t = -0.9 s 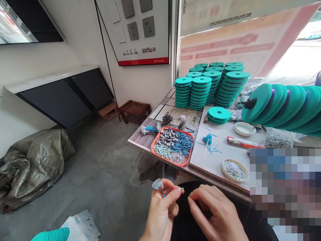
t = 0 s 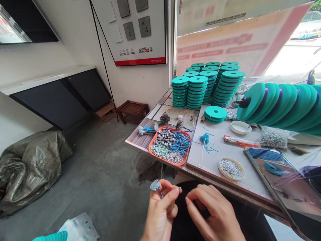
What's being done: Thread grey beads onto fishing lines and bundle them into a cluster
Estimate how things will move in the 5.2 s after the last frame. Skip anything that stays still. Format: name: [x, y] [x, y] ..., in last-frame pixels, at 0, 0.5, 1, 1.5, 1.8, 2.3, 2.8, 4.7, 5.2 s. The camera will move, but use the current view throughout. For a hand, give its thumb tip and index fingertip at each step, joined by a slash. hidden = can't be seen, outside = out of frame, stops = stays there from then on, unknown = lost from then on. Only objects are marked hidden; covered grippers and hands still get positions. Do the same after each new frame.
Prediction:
bundle of blue-grey beaded fishing lines: [155, 186] [156, 186] [161, 192] [166, 185] [173, 174] [175, 178] [181, 179] hidden hidden
small grey bead: [180, 189] [181, 190] [186, 192] hidden hidden hidden hidden hidden hidden
left hand: [181, 189]/[170, 189] [181, 189]/[171, 189] [188, 193]/[179, 183] [185, 185]/[184, 191] [181, 182]/[179, 176] [183, 181]/[178, 191] [189, 183]/[186, 192] unknown
right hand: [188, 198]/[190, 208] [188, 197]/[190, 207] [190, 196]/[186, 195] [192, 197]/[189, 194] [200, 197]/[197, 200] [223, 196]/[223, 199] unknown

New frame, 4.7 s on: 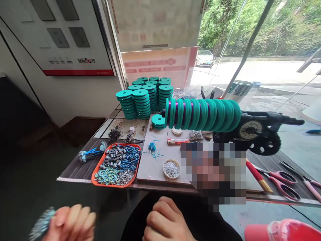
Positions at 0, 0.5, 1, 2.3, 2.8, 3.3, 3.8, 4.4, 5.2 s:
bundle of blue-grey beaded fishing lines: hidden hidden [119, 213] [121, 213] [122, 219] [127, 217] [124, 214] [122, 210] [123, 214]
right hand: [142, 225]/[146, 234] [151, 218]/[150, 226] [149, 225]/[146, 238] [150, 226]/outside [155, 218]/[151, 230] [146, 222]/[142, 225] [148, 216]/[150, 227] [149, 224]/[145, 234] [150, 224]/[145, 235]

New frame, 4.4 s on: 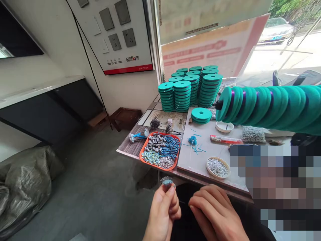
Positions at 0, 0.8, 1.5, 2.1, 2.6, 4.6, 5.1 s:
bundle of blue-grey beaded fishing lines: [167, 182] [168, 185] [167, 186] [167, 187] [170, 189] hidden [150, 147]
left hand: [177, 186]/[172, 196] [176, 187]/[176, 188] [178, 189]/[175, 194] [178, 188]/[174, 199] [181, 191]/[179, 198] unknown
right hand: [195, 202]/[190, 209] [196, 202]/[190, 209] [195, 202]/[191, 211] [195, 203]/[190, 209] [198, 197]/[195, 200] unknown

